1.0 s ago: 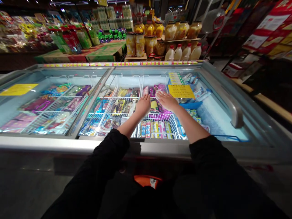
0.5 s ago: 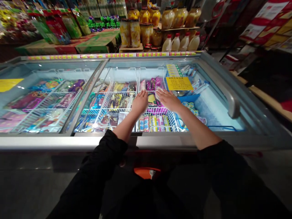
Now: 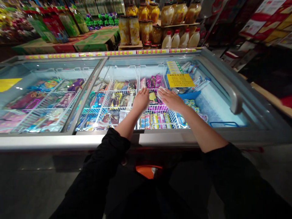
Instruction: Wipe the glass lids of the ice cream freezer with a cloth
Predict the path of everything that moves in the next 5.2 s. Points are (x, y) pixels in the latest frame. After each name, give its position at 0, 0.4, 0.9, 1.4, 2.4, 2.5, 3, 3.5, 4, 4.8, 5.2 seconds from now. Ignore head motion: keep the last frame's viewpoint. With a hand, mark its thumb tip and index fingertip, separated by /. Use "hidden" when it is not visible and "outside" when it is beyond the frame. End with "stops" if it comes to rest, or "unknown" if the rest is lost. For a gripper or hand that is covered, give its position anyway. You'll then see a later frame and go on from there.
white wiping cloth: (162, 93) (165, 98) (167, 104) (161, 110) (159, 108) (159, 112) (159, 111) (166, 113) (170, 106) (168, 106) (179, 114)
left hand: (148, 95)/(148, 89) (148, 95)/(148, 89) (148, 95)/(149, 88) (148, 95)/(149, 88) (147, 96)/(148, 88) (147, 97)/(148, 89) (151, 112)/(153, 102) (152, 118)/(153, 107) (152, 118)/(154, 107) (152, 118)/(153, 108) (168, 118)/(175, 111)
right hand: (161, 99)/(156, 91) (165, 104)/(159, 96) (168, 111)/(160, 102) (164, 118)/(156, 109) (161, 114)/(153, 106) (161, 119)/(152, 112) (161, 119)/(153, 111) (167, 122)/(159, 113) (169, 117)/(162, 107) (168, 116)/(160, 106) (185, 97)/(172, 90)

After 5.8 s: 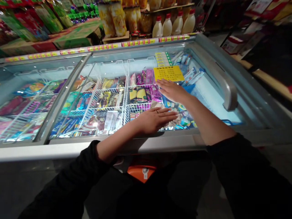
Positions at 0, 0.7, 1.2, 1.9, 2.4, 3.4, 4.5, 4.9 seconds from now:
white wiping cloth: (165, 116) (144, 103) (142, 102) (155, 101) (148, 97) (143, 92) (147, 85) (145, 82)
left hand: (165, 123)/(178, 116) (152, 112)/(161, 103) (152, 108)/(159, 100) (157, 106)/(165, 97) (156, 102)/(161, 93) (151, 95)/(153, 87) (154, 87)/(156, 79) (152, 85)/(155, 78)
right hand: (157, 89)/(153, 82) (162, 89)/(159, 80) (164, 87)/(160, 80) (165, 86)/(161, 79) (165, 86)/(160, 79) (161, 80)/(155, 73) (161, 82)/(157, 75) (162, 81)/(158, 74)

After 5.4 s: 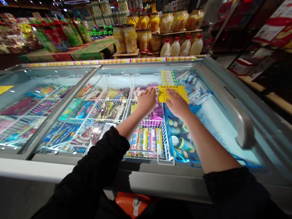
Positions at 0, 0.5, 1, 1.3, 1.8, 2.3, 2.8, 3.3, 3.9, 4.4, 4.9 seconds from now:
white wiping cloth: (148, 94) (152, 88) (150, 84) (156, 86) (153, 77) (153, 76) (155, 76) (152, 75) (152, 70) (151, 68) (155, 73)
left hand: (154, 95)/(156, 89) (155, 89)/(156, 83) (154, 85)/(156, 80) (159, 87)/(162, 82) (155, 79)/(157, 76) (155, 78)/(158, 75) (157, 77)/(160, 74) (153, 75)/(155, 71) (154, 71)/(155, 68) (155, 69)/(156, 67) (158, 75)/(160, 72)
right hand: (167, 99)/(164, 89) (166, 99)/(164, 91) (166, 100)/(164, 92) (165, 93)/(164, 86) (163, 86)/(163, 81) (163, 87)/(163, 81) (162, 83)/(161, 79) (160, 80)/(160, 75) (160, 79)/(161, 75) (160, 79)/(161, 75) (163, 78)/(165, 73)

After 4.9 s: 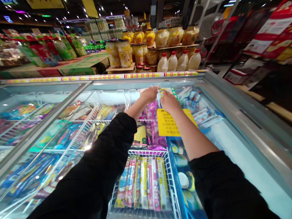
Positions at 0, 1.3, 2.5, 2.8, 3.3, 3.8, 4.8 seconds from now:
white wiping cloth: (153, 90) (144, 139) (161, 173) (151, 177) (159, 206) (167, 212) (184, 185)
left hand: (156, 92)/(158, 88) (157, 149)/(162, 133) (174, 197)/(187, 174) (157, 198)/(175, 181) outside/(181, 209) outside (200, 212)/(214, 191)
right hand: (162, 97)/(164, 90) (175, 137)/(169, 123) (176, 136)/(170, 122) (176, 136)/(169, 122) (177, 141)/(168, 126) (209, 199)/(195, 165) (224, 203)/(209, 167)

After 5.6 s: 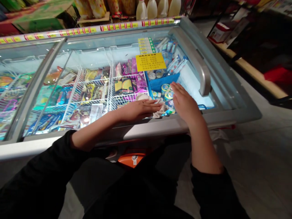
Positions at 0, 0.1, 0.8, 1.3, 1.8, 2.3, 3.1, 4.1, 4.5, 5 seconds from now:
white wiping cloth: (151, 105) (149, 101) (151, 101) (156, 105) (154, 102) (156, 109) (167, 100) (140, 94) (146, 77) (149, 72)
left hand: (152, 113)/(165, 109) (152, 109)/(164, 104) (154, 110)/(166, 106) (156, 113)/(170, 111) (159, 112)/(170, 105) (159, 115)/(171, 109) (170, 107)/(180, 101) (151, 96)/(150, 86) (153, 80)/(152, 70) (156, 74)/(155, 66)
right hand: (173, 96)/(168, 81) (174, 96)/(168, 81) (172, 97)/(165, 82) (174, 100)/(165, 84) (174, 100)/(165, 85) (182, 93)/(174, 80) (181, 95)/(171, 84) (162, 74)/(159, 66) (162, 77)/(158, 69) (163, 76)/(160, 68)

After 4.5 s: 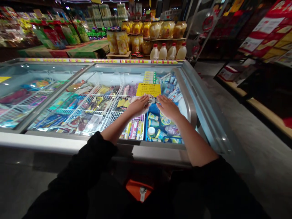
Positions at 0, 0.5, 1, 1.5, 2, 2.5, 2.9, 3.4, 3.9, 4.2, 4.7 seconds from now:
white wiping cloth: (143, 101) (147, 98) (148, 96) (147, 94) (143, 91) (142, 85) (145, 81) (148, 80) (149, 79) (145, 80) (144, 76)
left hand: (148, 105)/(150, 97) (152, 101)/(154, 94) (151, 98)/(154, 92) (152, 95)/(155, 89) (146, 93)/(149, 87) (144, 87)/(147, 82) (147, 83)/(150, 79) (149, 81)/(152, 78) (151, 80)/(154, 77) (147, 81)/(150, 77) (147, 77)/(149, 75)
right hand: (156, 104)/(156, 96) (158, 103)/(158, 96) (155, 102)/(156, 95) (156, 102)/(156, 95) (155, 91)/(156, 87) (156, 88)/(156, 83) (155, 88)/(156, 83) (155, 88)/(156, 82) (155, 88)/(155, 83) (155, 84)/(156, 81) (155, 83)/(155, 78)

